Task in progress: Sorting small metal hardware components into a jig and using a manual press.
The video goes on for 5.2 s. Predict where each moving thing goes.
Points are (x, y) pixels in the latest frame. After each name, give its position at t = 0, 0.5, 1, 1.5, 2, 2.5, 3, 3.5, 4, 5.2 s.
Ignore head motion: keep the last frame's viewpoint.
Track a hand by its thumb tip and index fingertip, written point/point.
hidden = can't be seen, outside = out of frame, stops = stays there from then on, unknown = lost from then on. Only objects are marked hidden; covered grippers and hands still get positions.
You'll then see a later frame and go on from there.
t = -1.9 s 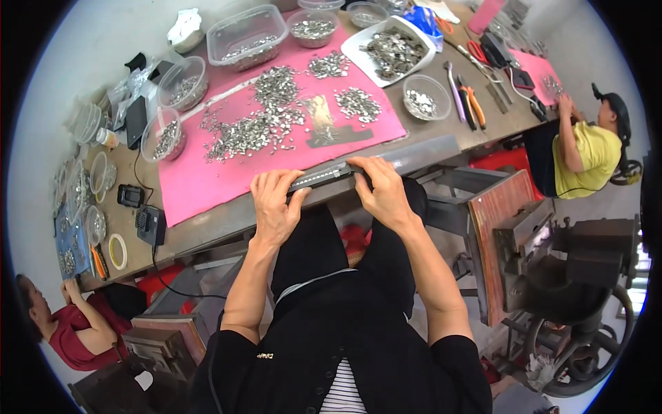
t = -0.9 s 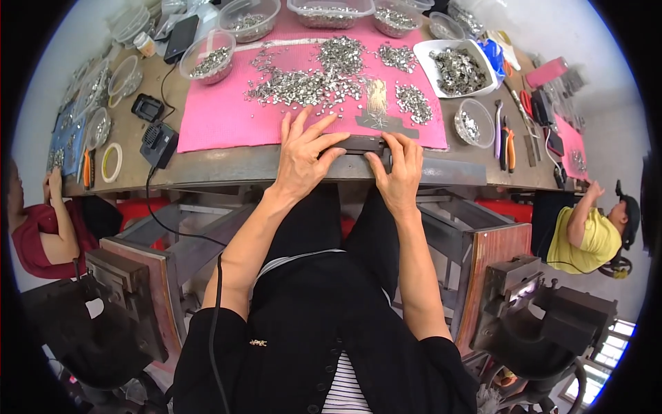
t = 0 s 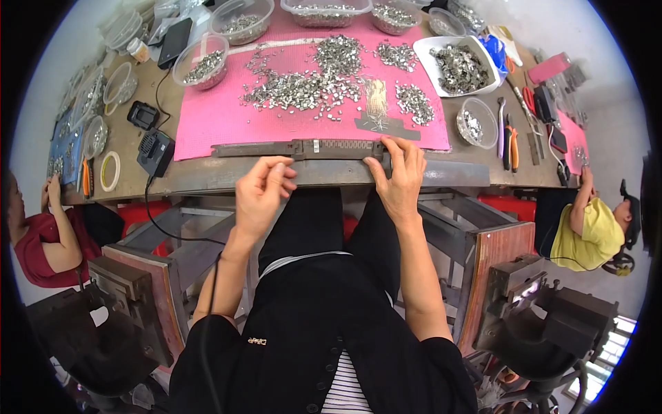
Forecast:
left hand: (281, 165)/(289, 161) (333, 157)/(327, 123) (369, 132)/(369, 100) (388, 120)/(397, 110) (392, 112)/(392, 109) (395, 112)/(392, 107) (390, 116)/(388, 112) (351, 136)/(350, 132) (349, 148)/(351, 142) (348, 145)/(353, 137)
right hand: (368, 159)/(385, 138) (375, 145)/(372, 137) (422, 115)/(424, 98) (424, 139)/(419, 127) (416, 134)/(412, 125) (410, 132)/(412, 126) (408, 131)/(412, 127) (401, 136)/(404, 134) (367, 151)/(368, 144) (414, 122)/(415, 118)

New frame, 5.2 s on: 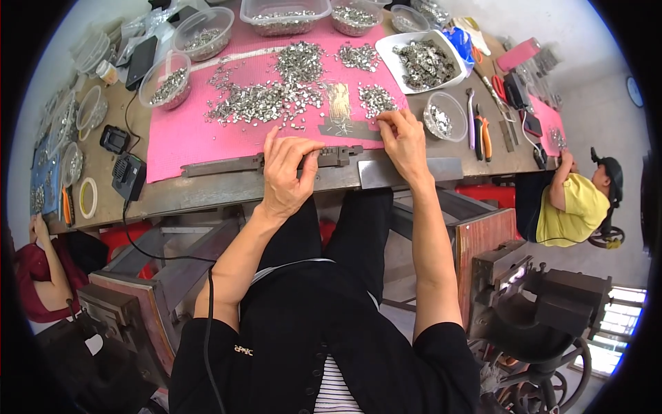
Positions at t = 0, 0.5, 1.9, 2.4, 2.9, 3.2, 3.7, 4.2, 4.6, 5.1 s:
left hand: (315, 152)/(319, 144) (312, 151)/(318, 145) (269, 142)/(263, 120) (249, 136)/(249, 130) (252, 127)/(253, 121) (248, 125)/(248, 119) (255, 125)/(252, 121) (252, 133)/(251, 130) (253, 140)/(252, 135) (288, 160)/(287, 153)
right hand: (382, 122)/(382, 118) (377, 124)/(378, 121) (327, 154)/(328, 144) (296, 135)/(290, 130) (289, 123)/(279, 119) (280, 127)/(275, 122) (272, 130)/(276, 127) (273, 132)/(274, 128) (275, 129)/(277, 127) (297, 128)/(296, 125)

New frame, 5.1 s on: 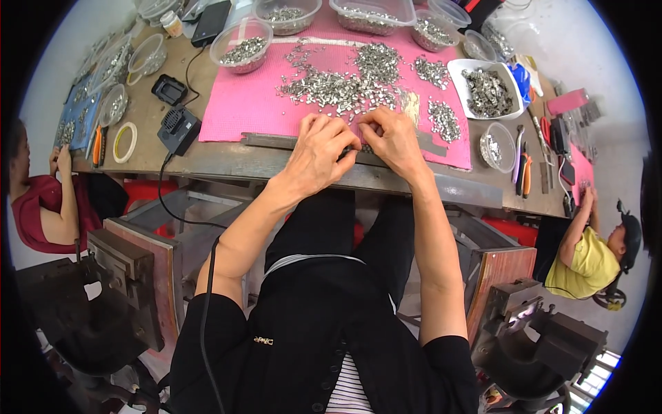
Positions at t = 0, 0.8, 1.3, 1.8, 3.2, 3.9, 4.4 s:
left hand: (351, 152)/(352, 146) (322, 113)/(316, 108) (309, 114)/(308, 110) (313, 115)/(313, 111) (328, 123)/(327, 101) (308, 132)/(313, 119) (302, 123)/(304, 116)
right hand: (364, 124)/(364, 121) (365, 141)/(367, 136) (364, 144)/(364, 140) (333, 115)/(338, 111) (371, 153)/(376, 145) (363, 118)/(359, 110) (380, 183)/(382, 177)

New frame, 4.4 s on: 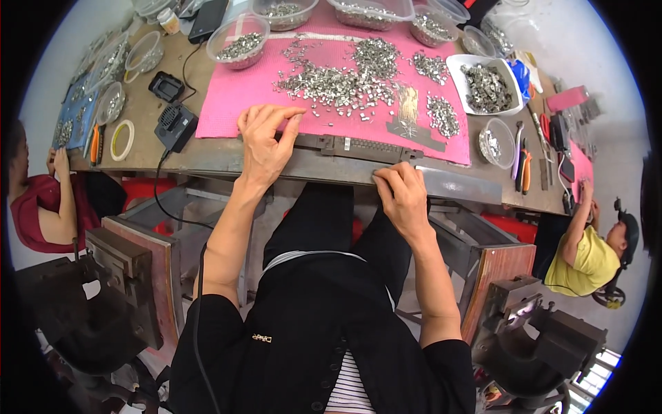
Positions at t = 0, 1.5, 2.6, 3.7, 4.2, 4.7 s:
left hand: (299, 119)/(301, 111) (350, 134)/(349, 133) (363, 141)/(364, 139) (305, 112)/(305, 108) (315, 117)/(314, 111) (323, 116)/(315, 114)
right hand: (379, 178)/(381, 172) (405, 122)/(405, 118) (402, 109)/(405, 107) (377, 153)/(377, 144) (347, 119)/(340, 112) (336, 112)/(341, 107)

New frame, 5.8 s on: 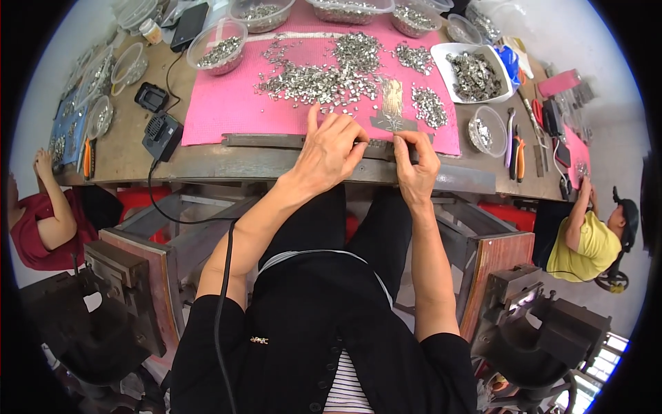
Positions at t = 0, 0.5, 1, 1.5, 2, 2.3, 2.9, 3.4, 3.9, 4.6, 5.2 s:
left hand: (360, 144)/(360, 140) (350, 140)/(351, 135) (356, 142)/(352, 130) (357, 142)/(352, 128) (350, 141)/(347, 128) (349, 139)/(347, 130) (346, 136)/(346, 131) (347, 136)/(346, 130) (311, 112)/(309, 108) (324, 112)/(318, 110) (326, 109)/(323, 105)
right hand: (396, 139)/(399, 136) (444, 128)/(447, 125) (477, 128)/(476, 125) (486, 126)/(486, 120) (424, 141)/(426, 136) (423, 143)/(425, 138) (407, 144)/(411, 140) (388, 150)/(389, 145) (396, 143)/(397, 137) (379, 111)/(379, 104) (375, 109)/(377, 106)

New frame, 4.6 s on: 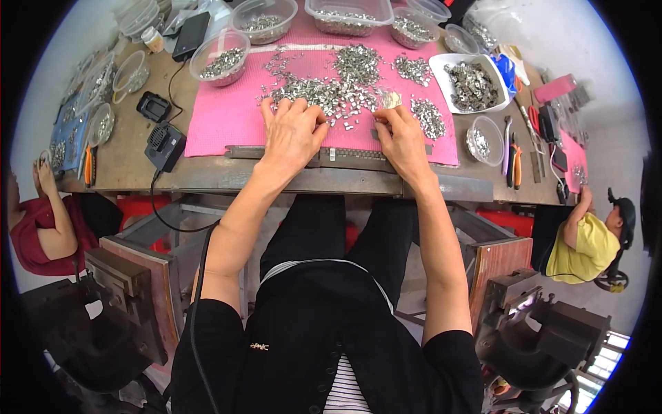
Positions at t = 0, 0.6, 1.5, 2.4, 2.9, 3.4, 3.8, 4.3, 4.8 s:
left hand: (324, 124)/(318, 122) (326, 121)/(323, 118) (336, 154)/(337, 146) (311, 164)/(302, 146) (312, 174)/(300, 161) (310, 163)/(299, 147) (335, 134)/(332, 125) (339, 125)/(337, 121) (343, 122)/(342, 116)
right hand: (378, 123)/(378, 116) (374, 121)/(375, 118) (356, 153)/(359, 147) (387, 168)/(398, 149) (384, 175)/(398, 159) (386, 168)/(395, 150) (364, 127)/(362, 117) (360, 121)/(361, 114) (357, 119)/(359, 116)

